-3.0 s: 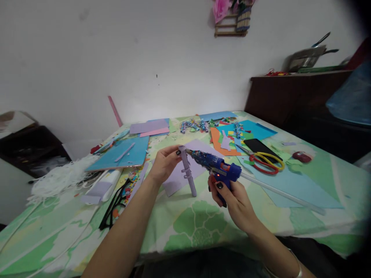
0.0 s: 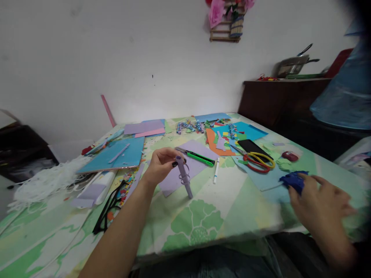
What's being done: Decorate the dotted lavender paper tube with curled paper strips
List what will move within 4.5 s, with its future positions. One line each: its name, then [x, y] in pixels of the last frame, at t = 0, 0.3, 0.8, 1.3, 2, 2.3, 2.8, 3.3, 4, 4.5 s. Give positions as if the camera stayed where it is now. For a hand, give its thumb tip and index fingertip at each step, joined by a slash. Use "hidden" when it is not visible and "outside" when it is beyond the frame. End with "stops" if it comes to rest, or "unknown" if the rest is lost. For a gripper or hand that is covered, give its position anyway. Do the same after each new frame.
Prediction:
left hand: [179, 162]/[179, 158] [180, 167]/[181, 163] [181, 175]/[184, 169] [181, 177]/[184, 169] [181, 178]/[184, 172] [180, 174]/[182, 169] [181, 174]/[182, 169] [182, 174]/[181, 169] [181, 172]/[182, 169] [187, 171]/[186, 162]

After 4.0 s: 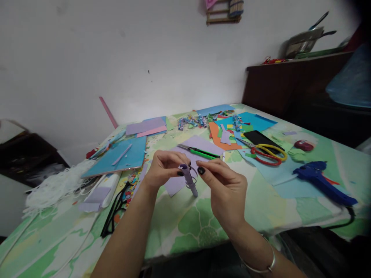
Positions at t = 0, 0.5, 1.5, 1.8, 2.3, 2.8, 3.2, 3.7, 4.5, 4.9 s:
dotted lavender paper tube with curled strips: [190, 181] [193, 179] [187, 177] [185, 171] [186, 171] [188, 171] [190, 171] stops
left hand: [183, 173]/[184, 169] [190, 171]/[188, 162] [189, 157]/[186, 145] [183, 149]/[180, 142] [184, 151]/[182, 145] [187, 153]/[186, 147] [193, 157]/[191, 147] [195, 159]/[190, 144] [197, 162]/[191, 151] [197, 162]/[191, 154]
right hand: [200, 170]/[199, 162] [202, 176]/[202, 162] [200, 154]/[203, 144] [204, 139]/[207, 140] [207, 155]/[209, 151] [198, 155]/[193, 158] [193, 164]/[190, 161] [199, 159]/[197, 158] [195, 163]/[194, 160] [194, 163]/[195, 160]

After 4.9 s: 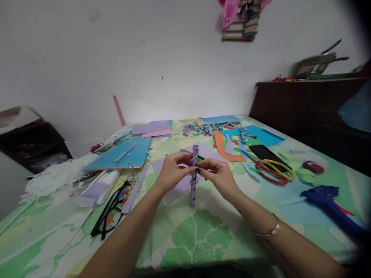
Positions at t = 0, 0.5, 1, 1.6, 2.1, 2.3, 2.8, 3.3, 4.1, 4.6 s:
dotted lavender paper tube with curled strips: [194, 176] [197, 178] [201, 181] [202, 181] [196, 172] stops
left hand: [199, 170]/[194, 160] [204, 173]/[197, 156] [208, 177]/[201, 160] [209, 179]/[203, 160] [202, 167]/[192, 153] [201, 166]/[192, 153] [200, 165]/[190, 139] [201, 168]/[198, 144] stops
right hand: [197, 170]/[197, 167] [210, 157]/[205, 152] [214, 161]/[210, 156] [214, 162]/[210, 157] [202, 166]/[200, 160] [200, 166]/[199, 161] [201, 166]/[200, 159] [207, 155]/[205, 148] [202, 149]/[200, 146] [204, 148]/[202, 146]

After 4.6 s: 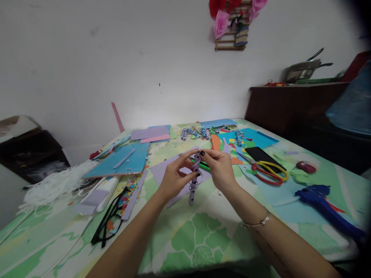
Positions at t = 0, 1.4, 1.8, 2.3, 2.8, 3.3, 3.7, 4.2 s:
left hand: [198, 174]/[197, 150] [193, 168]/[186, 145] [193, 167]/[185, 160] [194, 167]/[190, 162] [193, 166]/[189, 161] [194, 166]/[190, 162] stops
right hand: [200, 153]/[198, 151] [194, 171]/[193, 167] [193, 174]/[193, 167] [195, 173]/[193, 165] [195, 173]/[193, 165] [195, 172]/[192, 164] [196, 171]/[194, 164] [196, 171]/[195, 164]

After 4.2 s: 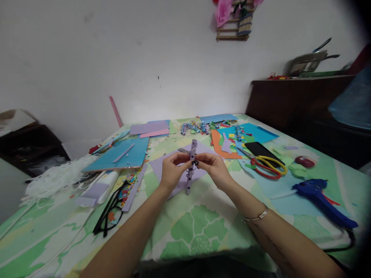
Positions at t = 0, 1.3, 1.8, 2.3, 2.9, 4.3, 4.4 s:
dotted lavender paper tube with curled strips: [191, 167] [189, 165] [191, 170] [192, 170] [195, 173] stops
blue hot glue gun: [318, 195] [318, 195] [317, 188] [315, 181] [232, 185] stops
left hand: [194, 162]/[190, 158] [190, 159]/[188, 156] [193, 161]/[196, 161] [194, 163]/[197, 162] [198, 165]/[200, 163] stops
right hand: [196, 164]/[195, 158] [275, 167]/[274, 161] unknown

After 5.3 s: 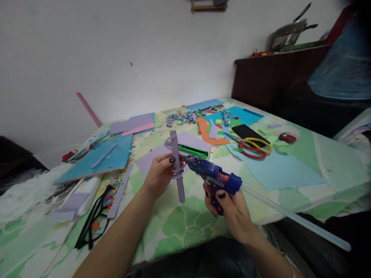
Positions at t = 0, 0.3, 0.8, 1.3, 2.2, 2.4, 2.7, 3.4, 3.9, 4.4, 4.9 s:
dotted lavender paper tube with curled strips: [177, 168] [177, 167] [177, 166] [176, 166] [176, 165] [178, 162] [175, 158] [177, 161] [177, 160] stops
blue hot glue gun: [215, 176] [215, 176] [221, 180] [297, 167] [299, 169] [296, 173] stops
left hand: [177, 160]/[182, 157] [178, 159]/[182, 157] [177, 159]/[182, 157] [176, 159]/[180, 157] [179, 160]/[178, 155] [181, 157]/[177, 152] [177, 154]/[173, 149] stops
right hand: [216, 188]/[208, 194] [216, 189]/[209, 193] [224, 195]/[212, 197] [278, 179]/[286, 175] [290, 175]/[321, 169] [282, 165]/[301, 152] [205, 154]/[205, 147] [180, 165]/[180, 159] stops

